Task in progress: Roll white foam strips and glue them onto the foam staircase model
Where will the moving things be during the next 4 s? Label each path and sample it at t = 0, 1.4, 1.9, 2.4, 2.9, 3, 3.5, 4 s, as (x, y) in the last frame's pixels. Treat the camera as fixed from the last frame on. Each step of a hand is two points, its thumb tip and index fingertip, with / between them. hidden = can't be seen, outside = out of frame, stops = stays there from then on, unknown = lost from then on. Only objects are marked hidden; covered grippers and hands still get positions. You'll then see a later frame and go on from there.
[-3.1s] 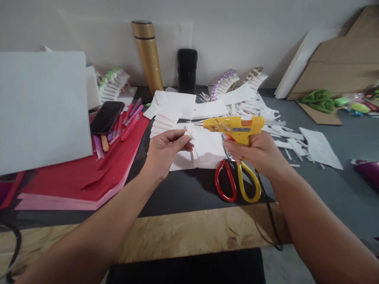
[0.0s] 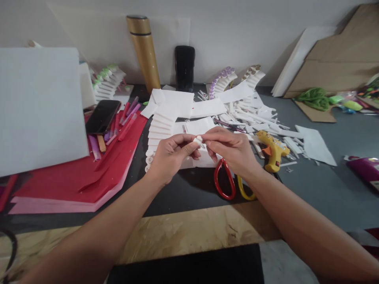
left hand: (201, 143)/(201, 141) (203, 145)/(200, 148) (203, 147)/(199, 150) (204, 148)/(200, 152) (206, 150)/(200, 153) (206, 150)/(201, 152) (201, 145)/(198, 142) (202, 145)/(199, 144)
right hand: (206, 144)/(199, 140) (210, 146)/(198, 147) (212, 148)/(198, 148) (213, 151)/(200, 150) (211, 153)/(203, 150) (212, 152)/(202, 150) (210, 144)/(202, 140) (213, 150)/(197, 147)

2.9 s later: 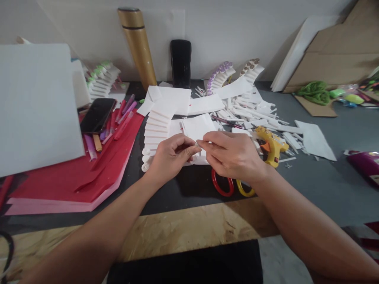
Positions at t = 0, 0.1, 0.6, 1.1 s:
left hand: (202, 147)/(197, 150) (202, 147)/(197, 149) (197, 142)/(194, 139) (197, 142)/(195, 141)
right hand: (207, 150)/(199, 147) (208, 149)/(198, 147) (206, 141)/(197, 137) (208, 147)/(193, 145)

